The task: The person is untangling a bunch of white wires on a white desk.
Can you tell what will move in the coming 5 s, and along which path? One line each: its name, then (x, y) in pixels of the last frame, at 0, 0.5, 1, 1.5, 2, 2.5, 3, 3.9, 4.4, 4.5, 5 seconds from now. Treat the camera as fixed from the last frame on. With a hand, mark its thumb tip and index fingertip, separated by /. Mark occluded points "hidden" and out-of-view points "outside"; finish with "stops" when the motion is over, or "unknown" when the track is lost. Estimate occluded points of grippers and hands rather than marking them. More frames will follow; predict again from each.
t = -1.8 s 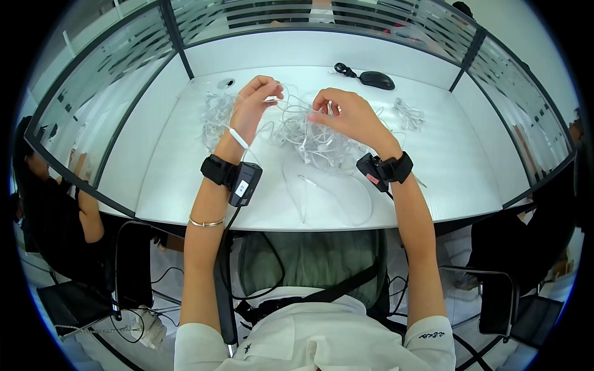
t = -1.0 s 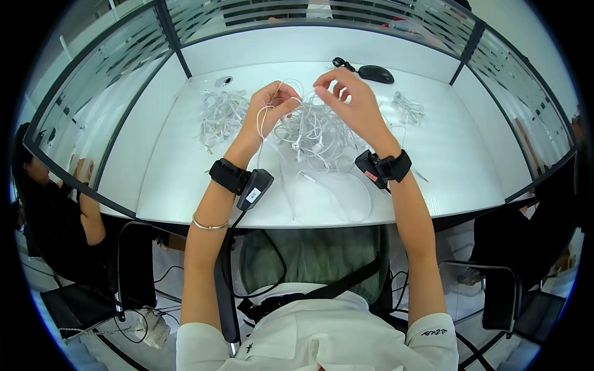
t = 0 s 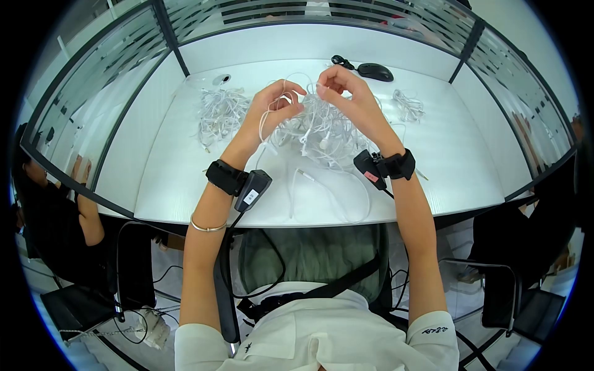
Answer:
tangled bunch of white wires: (316, 128) (322, 134) (320, 132) (329, 132) (316, 105) (319, 118) (323, 116) (310, 117) (310, 123) stops
left hand: (302, 105)/(303, 96) (271, 81)/(283, 80) (259, 82)/(270, 76) (320, 141)/(322, 107) (292, 109)/(303, 70) (244, 133)/(262, 89) (321, 93)/(324, 68) (280, 93)/(290, 75) (291, 93)/(293, 78) (290, 94)/(292, 80) (291, 96)/(292, 83)
right hand: (319, 91)/(320, 90) (315, 120)/(311, 112) (325, 109)/(320, 95) (334, 105)/(335, 101) (346, 69)/(346, 69) (359, 66)/(348, 53) (347, 6)/(328, 1) (344, 92)/(338, 102) (308, 94)/(309, 91) (307, 97)/(309, 94) (320, 89)/(320, 102)

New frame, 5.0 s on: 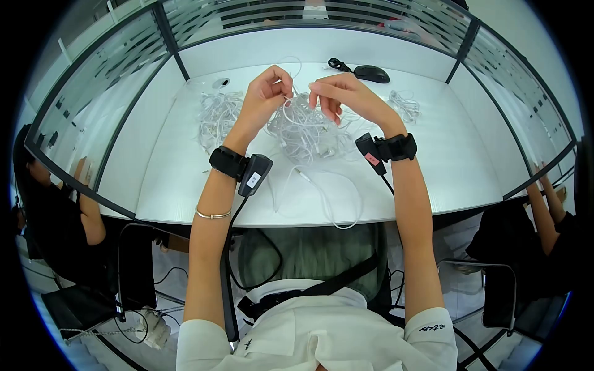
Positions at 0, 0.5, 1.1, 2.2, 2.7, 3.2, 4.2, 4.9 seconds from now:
tangled bunch of white wires: (307, 125) (308, 131) (313, 123) (312, 131) (323, 126) (315, 127) (321, 133) (316, 135)
left hand: (287, 98)/(287, 86) (289, 97)/(291, 87) (298, 96)/(305, 95) (308, 96)/(304, 97) (313, 100)/(311, 106) (306, 91)/(299, 103) (317, 107)/(303, 108) (310, 99)/(308, 97)
right hand: (314, 91)/(315, 104) (301, 102)/(300, 96) (320, 74)/(315, 76) (314, 88)/(314, 87) (357, 17)/(350, 19) (331, 81)/(301, 60) (356, 50)/(359, 55) (319, 92)/(315, 84)

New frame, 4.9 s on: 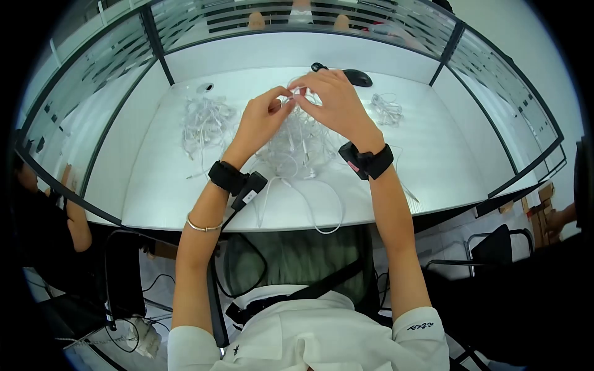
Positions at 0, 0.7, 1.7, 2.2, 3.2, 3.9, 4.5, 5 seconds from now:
tangled bunch of white wires: (299, 139) (300, 139) (296, 137) (294, 130) (293, 125) (299, 131) (295, 139) (291, 125)
left hand: (292, 103)/(291, 101) (302, 105)/(305, 102) (274, 97)/(285, 104) (262, 93)/(271, 93) (272, 96)/(269, 93) (283, 98)/(286, 91) (288, 105)/(289, 98) (262, 83)/(264, 86)
right hand: (301, 97)/(297, 89) (314, 66)/(309, 70) (321, 107)/(316, 103) (319, 103)/(318, 90) (314, 96)/(312, 90) (320, 97)/(318, 91) (300, 106)/(300, 98) (321, 112)/(319, 95)

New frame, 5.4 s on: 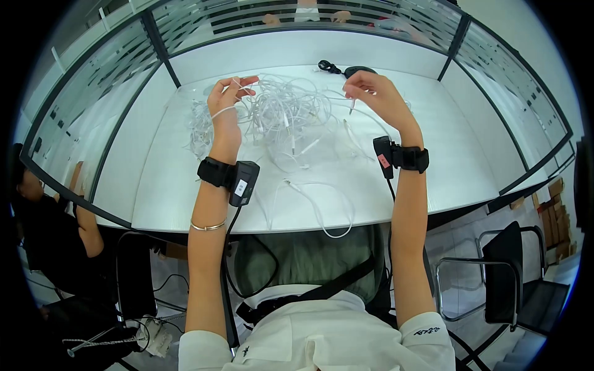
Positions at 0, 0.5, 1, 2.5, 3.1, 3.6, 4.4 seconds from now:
tangled bunch of white wires: (283, 111) (284, 109) (274, 113) (290, 128) (287, 121) (279, 115) (290, 113)
left hand: (235, 77)/(243, 80) (233, 77)/(239, 79) (223, 84)/(227, 85) (271, 92)/(270, 96) (267, 83)/(264, 85) (236, 70)/(235, 73) (247, 69)/(247, 74)
right hand: (349, 87)/(348, 87) (377, 60)/(370, 63) (374, 75)/(374, 65) (297, 95)/(300, 95) (305, 100)/(306, 96) (316, 91)/(320, 92) (317, 84)/(329, 80)

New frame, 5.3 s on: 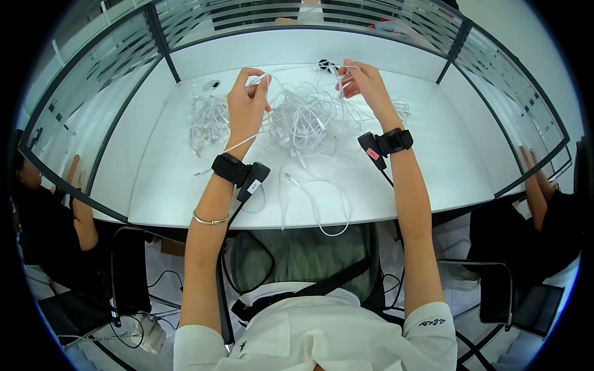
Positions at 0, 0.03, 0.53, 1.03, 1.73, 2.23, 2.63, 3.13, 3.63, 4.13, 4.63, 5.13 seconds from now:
tangled bunch of white wires: (303, 117) (304, 117) (305, 118) (306, 119) (315, 115) (317, 109) (316, 125) (315, 109) (314, 108) (314, 121) (307, 121) (304, 128)
left hand: (268, 77)/(265, 77) (269, 78)/(266, 77) (261, 77)/(264, 75) (275, 83)/(276, 77) (229, 58)/(232, 56) (203, 53)/(206, 52) (250, 52)/(254, 51) (241, 43)/(241, 41) (319, 66)/(319, 64) (276, 68)/(282, 85) (261, 81)/(257, 96) (256, 75)/(255, 92)
right hand: (346, 59)/(338, 75) (346, 63)/(339, 79) (336, 77)/(332, 92) (353, 76)/(353, 71) (337, 74)/(337, 85) (355, 91)/(360, 99) (307, 102)/(307, 84) (331, 46)/(328, 47) (303, 56)/(299, 56) (320, 95)/(319, 91) (317, 89)/(319, 80) (305, 120)/(311, 115)

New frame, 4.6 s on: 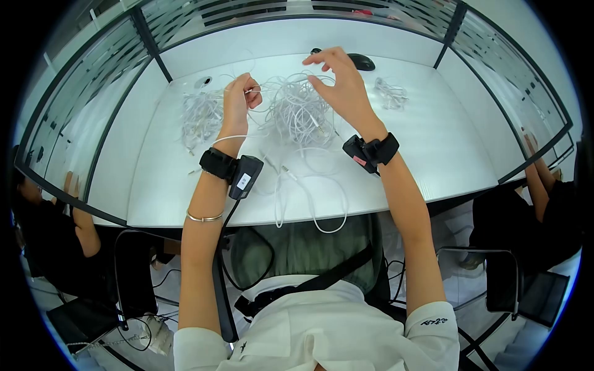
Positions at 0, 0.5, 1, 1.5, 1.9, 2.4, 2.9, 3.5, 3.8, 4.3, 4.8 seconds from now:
tangled bunch of white wires: (299, 111) (296, 119) (296, 114) (300, 104) (298, 121) (301, 92) (284, 91) (255, 64) (259, 70) (257, 83) (257, 83)
single white cable: (316, 199) (316, 199) (316, 199) (316, 199) (316, 199) (316, 199) (316, 199) (334, 126) (379, 98) (426, 83) (387, 101)
left hand: (249, 73)/(246, 89) (243, 68)/(243, 85) (264, 78)/(262, 94) (269, 75)/(271, 96) (269, 77)/(278, 94) (305, 103)/(290, 79) (278, 89)/(264, 77) (250, 48)/(238, 44) (260, 63)/(252, 58) (233, 103)/(217, 79) (245, 167)/(247, 135)
right hand: (306, 77)/(307, 68) (296, 110)/(302, 104) (309, 99)/(315, 94) (312, 69)/(315, 73) (307, 101)/(313, 106) (314, 66)/(308, 67) (297, 137)/(289, 120) (347, 125)/(344, 119) (385, 95)/(378, 88) (424, 48)/(423, 46) (384, 69)/(378, 72)

